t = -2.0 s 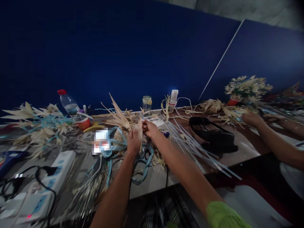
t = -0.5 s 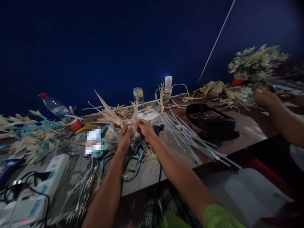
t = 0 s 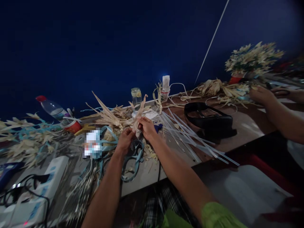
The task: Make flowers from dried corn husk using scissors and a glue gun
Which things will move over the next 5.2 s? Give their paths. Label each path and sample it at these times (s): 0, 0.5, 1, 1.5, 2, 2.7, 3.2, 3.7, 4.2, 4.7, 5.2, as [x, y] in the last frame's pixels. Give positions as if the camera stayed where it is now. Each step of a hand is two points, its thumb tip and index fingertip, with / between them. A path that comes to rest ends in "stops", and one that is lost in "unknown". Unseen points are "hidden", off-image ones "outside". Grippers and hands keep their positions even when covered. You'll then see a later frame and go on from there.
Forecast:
dried corn husk piece: [138, 118] [137, 120] [132, 116] [131, 114] [130, 115] [132, 116] [134, 115] [123, 116] stops
left hand: [136, 130]/[134, 131] [134, 131]/[131, 131] [130, 128]/[129, 129] [129, 128]/[126, 129] [127, 127]/[125, 129] [125, 126]/[126, 125] [128, 128]/[127, 129] [122, 127]/[120, 130] stops

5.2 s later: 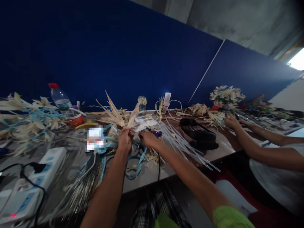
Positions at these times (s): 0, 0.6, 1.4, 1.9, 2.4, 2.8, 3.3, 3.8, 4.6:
dried corn husk piece: [133, 116] [133, 116] [137, 112] [129, 112] [134, 111] [145, 119] [147, 119] [135, 115] [137, 116]
black-handled scissors: [141, 136] [142, 134] [142, 127] [136, 130] [142, 128] [151, 123] [149, 124] [137, 132] [137, 132]
left hand: [130, 127]/[128, 129] [130, 127]/[128, 129] [134, 128]/[133, 128] [131, 128]/[132, 127] [132, 126]/[131, 127] [140, 128]/[137, 130] [143, 129]/[141, 131] [135, 127]/[133, 129] [135, 127]/[133, 129]
right hand: [143, 138]/[140, 136] [144, 133]/[141, 132] [147, 128]/[147, 122] [137, 132]/[136, 129] [139, 133]/[138, 126] [147, 124]/[147, 121] [145, 125]/[147, 122] [135, 137]/[135, 132] [135, 137]/[134, 133]

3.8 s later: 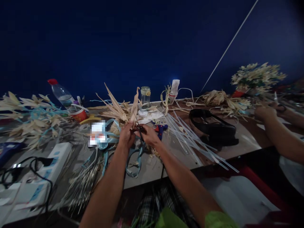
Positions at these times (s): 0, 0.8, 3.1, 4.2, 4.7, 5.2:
dried corn husk piece: [134, 109] [136, 110] [119, 124] [146, 113] [148, 119] [133, 113]
black-handled scissors: [138, 127] [138, 127] [137, 130] [152, 120] [154, 120] [146, 124]
left hand: [135, 122]/[133, 124] [135, 122]/[133, 124] [130, 120]/[130, 123] [142, 124]/[139, 125] [143, 124]/[139, 125] [129, 122]/[126, 123]
right hand: [136, 133]/[136, 127] [135, 133]/[135, 128] [134, 135]/[135, 136] [146, 121]/[149, 117] [149, 120]/[152, 117] unknown

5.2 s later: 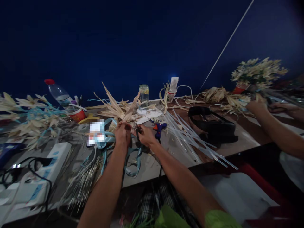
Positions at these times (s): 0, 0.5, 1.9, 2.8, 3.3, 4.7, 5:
dried corn husk piece: [131, 111] [135, 110] [138, 111] [136, 117] [134, 128] stops
black-handled scissors: [144, 123] [137, 127] [138, 126] [136, 129] [135, 134] hidden hidden
left hand: [127, 121]/[125, 122] [131, 121]/[129, 122] [133, 122]/[130, 123] [126, 119]/[122, 121] [120, 118]/[117, 120] [122, 119]/[122, 117] [124, 119]/[124, 118]

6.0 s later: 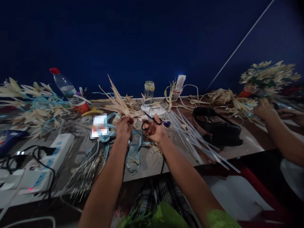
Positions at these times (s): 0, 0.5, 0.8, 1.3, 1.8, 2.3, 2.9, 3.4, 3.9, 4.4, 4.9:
dried corn husk piece: [132, 118] [142, 117] [147, 118] [148, 120] [146, 118] [134, 111] [134, 111] [135, 112] [139, 118] [143, 116] [153, 111]
black-handled scissors: [150, 120] [152, 117] [156, 117] [156, 116] [154, 118] [146, 120] [151, 121] [147, 124] [144, 127] [140, 130] [140, 130]
left hand: [130, 116]/[127, 117] [139, 119]/[135, 116] [147, 123]/[143, 122] [150, 125]/[147, 124] [146, 123]/[142, 122] [136, 115]/[132, 115] [136, 115]/[134, 116] [138, 116]/[135, 117] [140, 118]/[138, 117] [142, 118]/[141, 120] [128, 117]/[127, 115]
right hand: [154, 114]/[142, 123] [145, 120]/[148, 115] [150, 119]/[153, 114] [150, 117]/[152, 116] [151, 117]/[152, 118] [142, 125]/[148, 118] [148, 129]/[151, 121] [140, 131]/[143, 125] [139, 117]/[138, 118] [144, 116]/[145, 119] [153, 112]/[153, 115]

